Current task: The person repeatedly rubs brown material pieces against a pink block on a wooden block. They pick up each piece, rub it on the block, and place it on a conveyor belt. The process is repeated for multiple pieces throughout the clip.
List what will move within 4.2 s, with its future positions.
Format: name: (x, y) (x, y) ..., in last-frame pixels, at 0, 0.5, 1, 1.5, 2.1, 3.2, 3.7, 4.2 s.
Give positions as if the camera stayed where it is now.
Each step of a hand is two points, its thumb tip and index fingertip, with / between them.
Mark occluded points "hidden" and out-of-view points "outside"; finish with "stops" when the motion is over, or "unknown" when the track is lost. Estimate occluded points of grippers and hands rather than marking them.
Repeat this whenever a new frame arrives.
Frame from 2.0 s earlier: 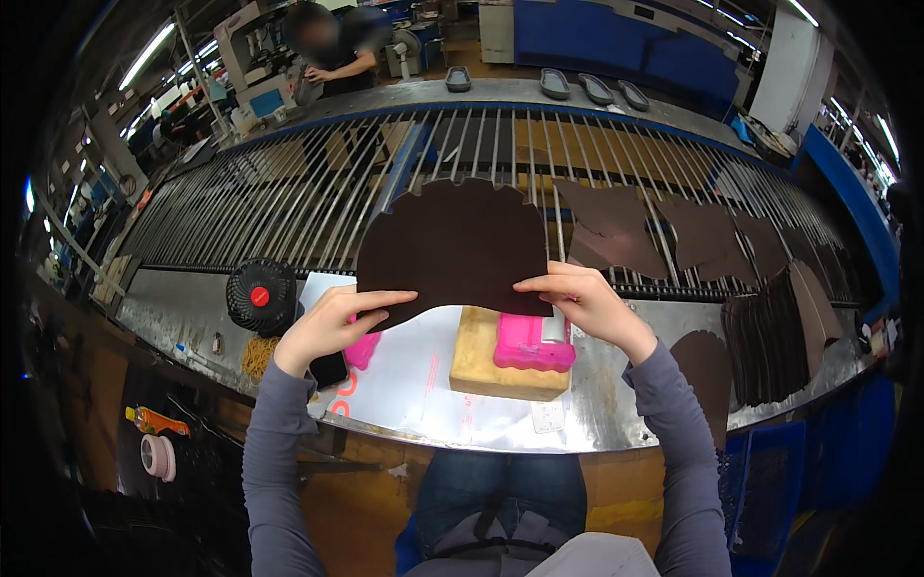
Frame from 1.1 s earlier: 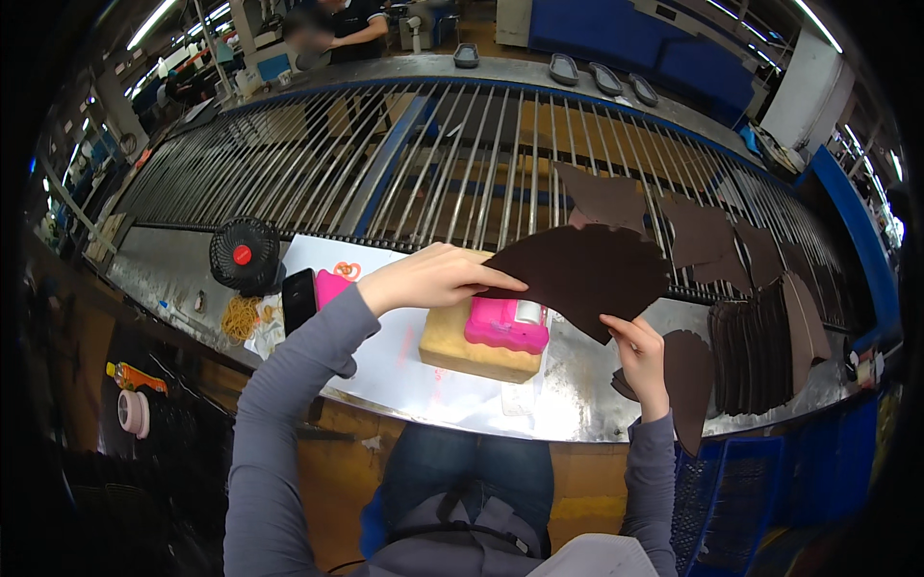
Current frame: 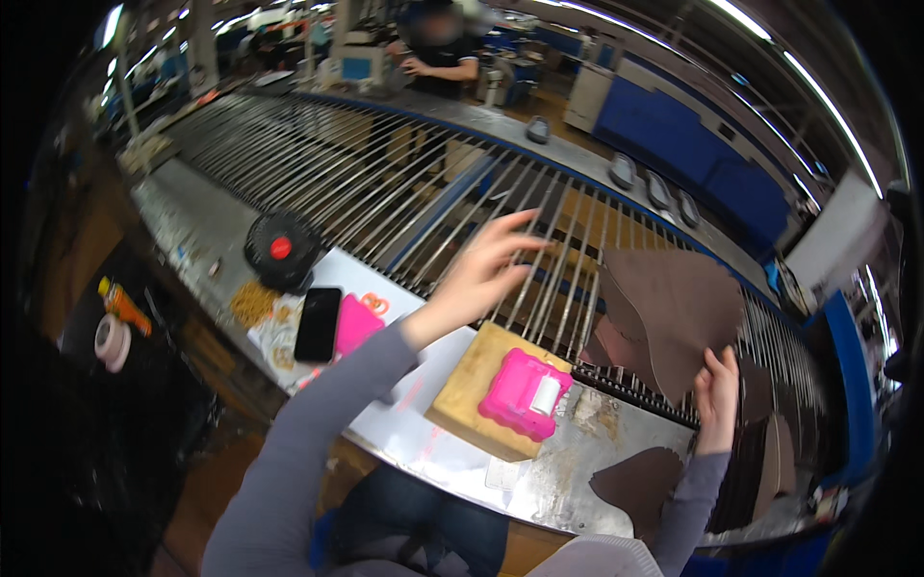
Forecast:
brown notched material piece: (673, 310) (631, 308) (626, 314) (648, 326) stops
brown notched material piece: (640, 485) (640, 485) (640, 485) (640, 485) (675, 466) (493, 280) (533, 305) (623, 393)
left hand: (521, 279)/(541, 256) (359, 399)/(355, 379) (355, 403)/(358, 390) (338, 384)/(333, 364) (393, 344)/(400, 334) (398, 314)/(426, 305) (435, 334)/(466, 327) (517, 374)/(561, 384)
right hand: (706, 349)/(713, 337) (631, 345)/(639, 334) (627, 344)/(624, 345) (642, 521)/(666, 519) (698, 497)/(712, 480) (542, 372)/(532, 335) (577, 389)/(569, 361) (618, 445)/(623, 428)

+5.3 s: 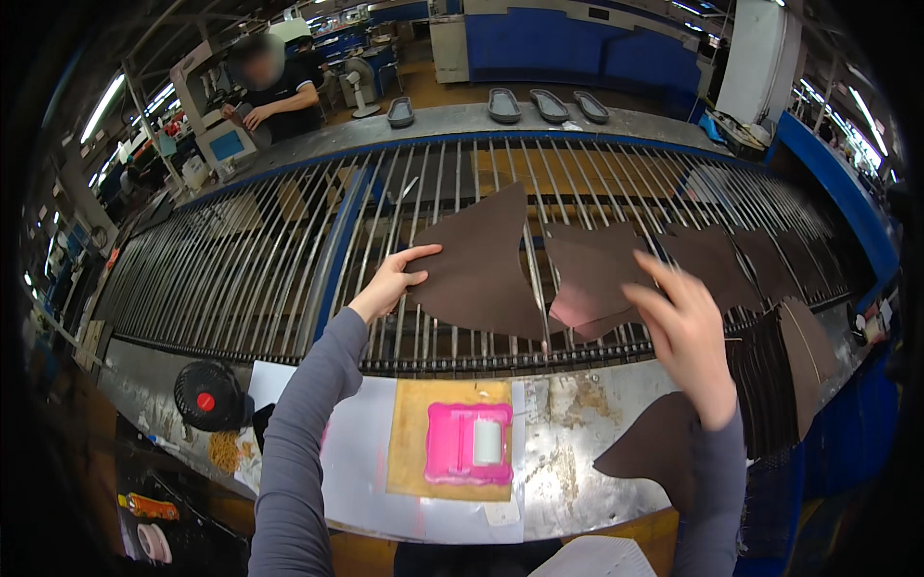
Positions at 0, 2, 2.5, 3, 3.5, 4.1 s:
brown notched material piece: (476, 267) (465, 364) (465, 364) (465, 364) (465, 364) hidden
brown notched material piece: (657, 447) (364, 368) (416, 370) (582, 396) (659, 313) (490, 296)
left hand: (429, 276)/(444, 249) (323, 438)/(337, 421) (358, 435)/(376, 419) (460, 432)/(502, 427) (564, 416)/(601, 388) (448, 326)/(455, 314)
right hand: (655, 311)/(642, 291) (487, 422)/(452, 400) (518, 420)/(492, 405) (603, 443)/(597, 430) (742, 389)/(742, 374) (540, 312)/(535, 303)

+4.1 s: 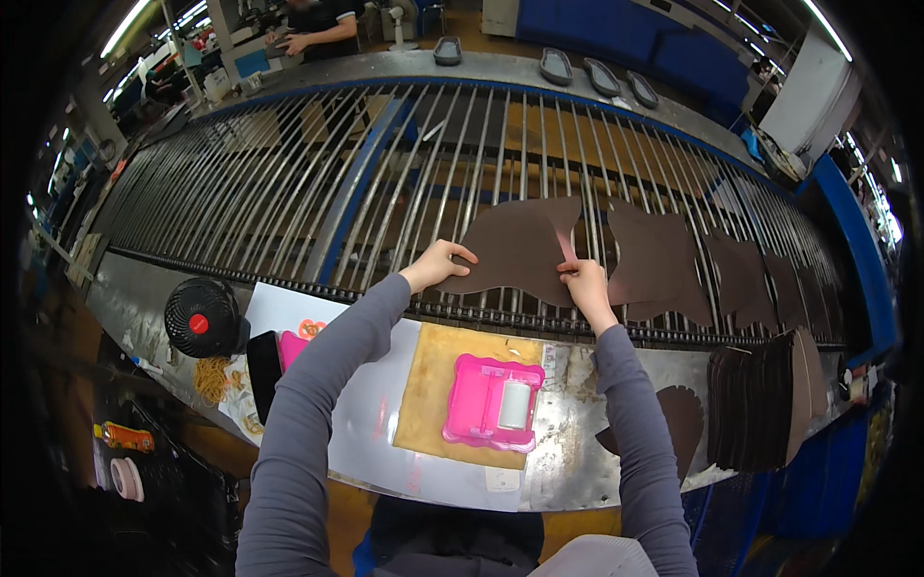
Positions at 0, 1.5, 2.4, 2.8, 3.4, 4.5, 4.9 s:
brown notched material piece: (515, 251) hidden (558, 278) stops
brown notched material piece: (676, 426) (673, 371) (385, 290) (383, 295) (396, 301) (609, 397) (706, 426)
left hand: (466, 274)/(475, 262) (436, 435)/(459, 405) (311, 370)/(322, 345) (310, 367)/(325, 345) (317, 363)/(331, 342) (479, 387)/(520, 386) (577, 389)/(620, 392)
right hand: (562, 277)/(558, 267) (740, 424)/(761, 390) (513, 381)/(493, 348) (504, 379)/(480, 349) (504, 375)/(482, 346) (611, 418)/(610, 405) (707, 438)/(740, 412)

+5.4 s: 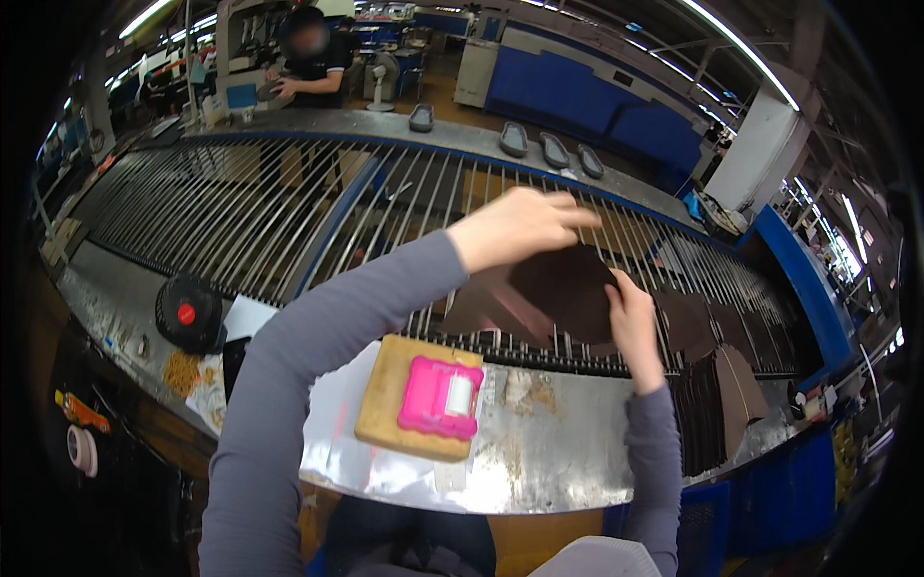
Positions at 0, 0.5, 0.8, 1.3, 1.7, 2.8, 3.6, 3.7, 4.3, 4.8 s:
brown notched material piece: (566, 288) (497, 246) (532, 274) (561, 290) stops
stack of brown material pieces: (729, 397) (729, 397) (729, 397) (728, 402) (718, 407) (713, 433) (600, 463) (603, 463) (593, 473) (598, 480)
yellow rubber band: (739, 381) (739, 381) (739, 381) (739, 381) (735, 375) (726, 417) (584, 447) (598, 486) (567, 517) (533, 478)
left hand: (549, 243)/(564, 238) (286, 341)/(294, 332) (303, 372)/(307, 362) (454, 503)/(464, 504) (503, 553)/(523, 552) (653, 469)/(634, 453) (556, 494)/(518, 460) (551, 491)/(525, 464) (531, 469)/(510, 452) (528, 468)/(525, 453)
right hand: (610, 285)/(606, 271) (517, 267)/(520, 261) (549, 286)/(552, 284) (721, 389)/(732, 376) (737, 393)/(738, 396) (732, 451)/(739, 468) (569, 469)/(573, 473) (518, 494)/(528, 489) (595, 566)/(597, 551) (552, 562)/(559, 552)

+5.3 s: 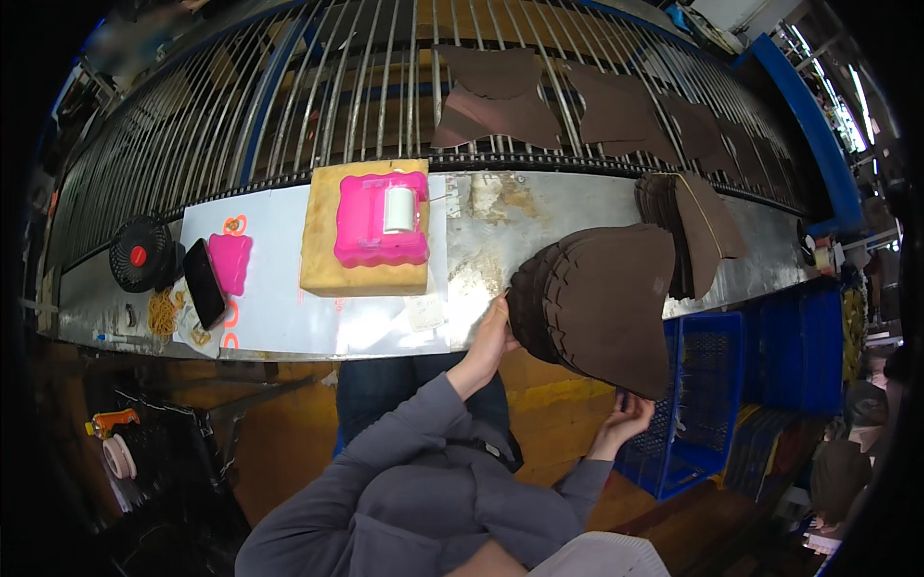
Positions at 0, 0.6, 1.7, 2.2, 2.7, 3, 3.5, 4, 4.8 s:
stack of brown material pieces: (599, 306) (613, 310) (613, 276) (611, 278) (664, 264) (644, 287) stops
yellow rubber band: (504, 299) (565, 354) (625, 378) (510, 305) (564, 282) (368, 296) (169, 309) hidden hidden
brown notched material piece: hidden hidden (613, 267) (613, 267) (613, 267) (673, 264) (645, 205) (489, 9) (294, 132)
left hand: (501, 293)/(514, 290) (562, 325)/(578, 319) (617, 402)/(655, 370) (549, 320)/(496, 241) (598, 292)/(579, 244) (445, 386)/(472, 375) (179, 315)/(187, 310) (200, 285)/(173, 206) (224, 229)/(226, 208)
right hand: (649, 400)/(649, 388) (655, 327)/(635, 318) (642, 380)/(621, 361) (638, 369)/(632, 356) (706, 346)/(719, 339) (698, 298)/(718, 293) (719, 268)/(734, 256) (708, 213)/(729, 174) (396, 193)/(367, 179)

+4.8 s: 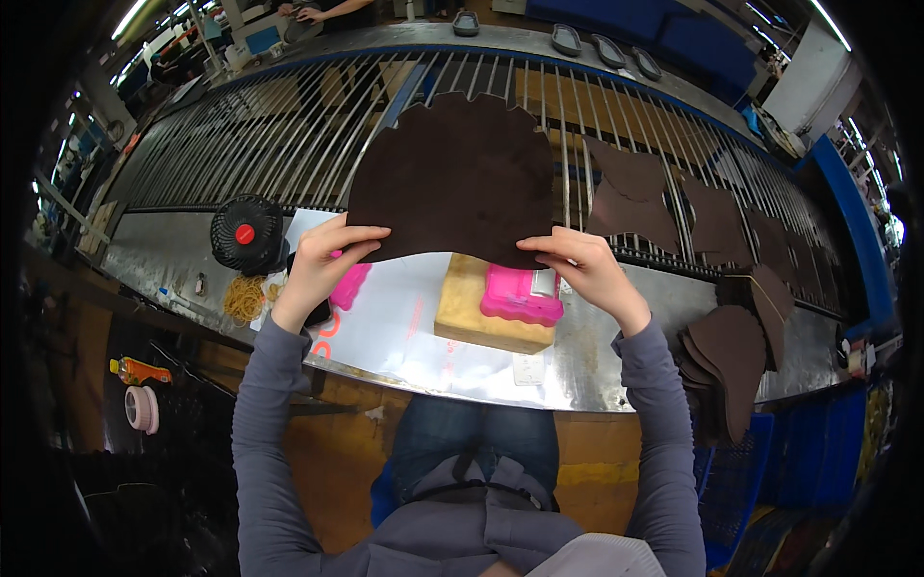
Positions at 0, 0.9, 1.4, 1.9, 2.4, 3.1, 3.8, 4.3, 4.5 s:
brown notched material piece: (453, 180) (575, 238) (650, 269) (703, 140) (604, 128) (634, 183) (644, 190) stops
left hand: (373, 246)/(384, 228) (471, 255)/(493, 245) (553, 270)/(580, 266) (604, 176)/(654, 141) (524, 126)/(547, 107) (381, 279)/(382, 258) (486, 322)/(464, 284) (441, 322)/(422, 286) (442, 321)/(428, 285)
right hand: (542, 261)/(523, 243) (602, 300)/(594, 288) (699, 330)/(692, 321) (749, 223)/(780, 163) (642, 152)/(638, 139) (640, 210)/(639, 209) (717, 298)/(729, 277) (726, 378)/(754, 380) (725, 383)/(751, 389)

